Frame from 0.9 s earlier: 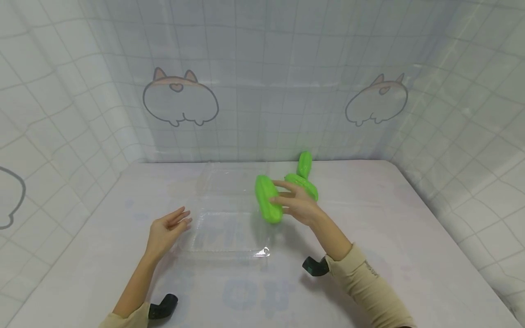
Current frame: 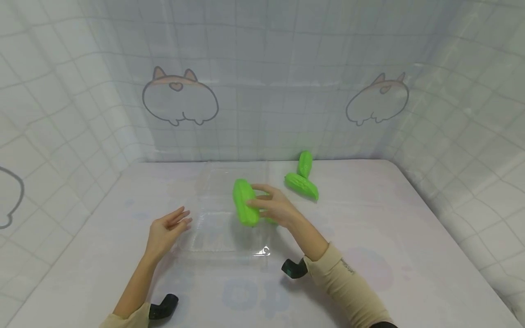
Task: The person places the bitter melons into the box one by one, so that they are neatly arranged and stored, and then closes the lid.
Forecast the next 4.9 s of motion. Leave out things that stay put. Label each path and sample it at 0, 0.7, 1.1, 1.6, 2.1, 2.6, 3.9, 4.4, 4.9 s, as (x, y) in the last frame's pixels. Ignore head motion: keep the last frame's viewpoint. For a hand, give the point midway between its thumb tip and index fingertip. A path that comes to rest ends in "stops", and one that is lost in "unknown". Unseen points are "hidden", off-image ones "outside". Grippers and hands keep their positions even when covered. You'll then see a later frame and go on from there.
green bitter melon: (246, 202) (233, 207) (226, 213) (220, 220) (218, 228) (214, 232) (204, 233) stops
right hand: (242, 196) (228, 201) (219, 207) (213, 213) (211, 219) (207, 223) (202, 229) (219, 211) (245, 196)

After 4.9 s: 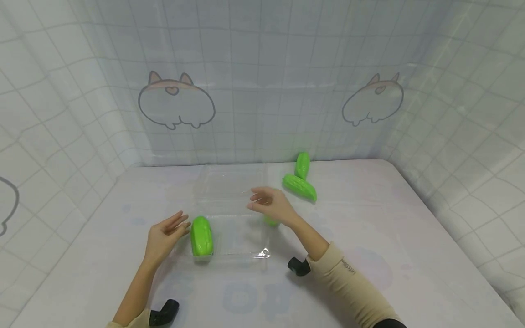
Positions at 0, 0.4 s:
right hand: (243, 199) (258, 192)

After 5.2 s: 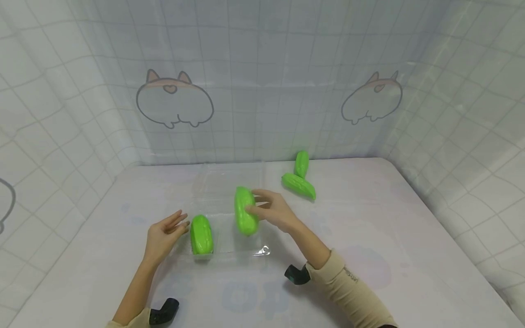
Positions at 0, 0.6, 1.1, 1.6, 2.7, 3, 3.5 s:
green bitter melon: (246, 210) (236, 219) (231, 227) (228, 231) (222, 233) stops
right hand: (241, 201) (229, 210) (223, 217) (219, 222) (216, 223) (225, 206) (264, 180)

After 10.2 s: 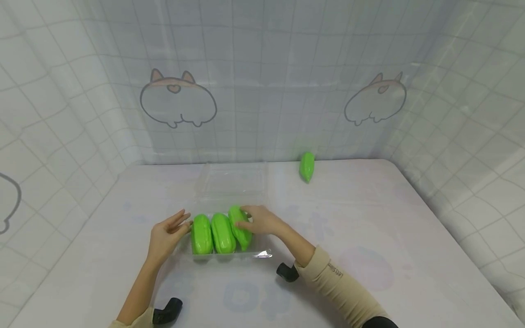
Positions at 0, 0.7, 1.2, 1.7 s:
right hand: (229, 218) (233, 217) (246, 203) (273, 176)

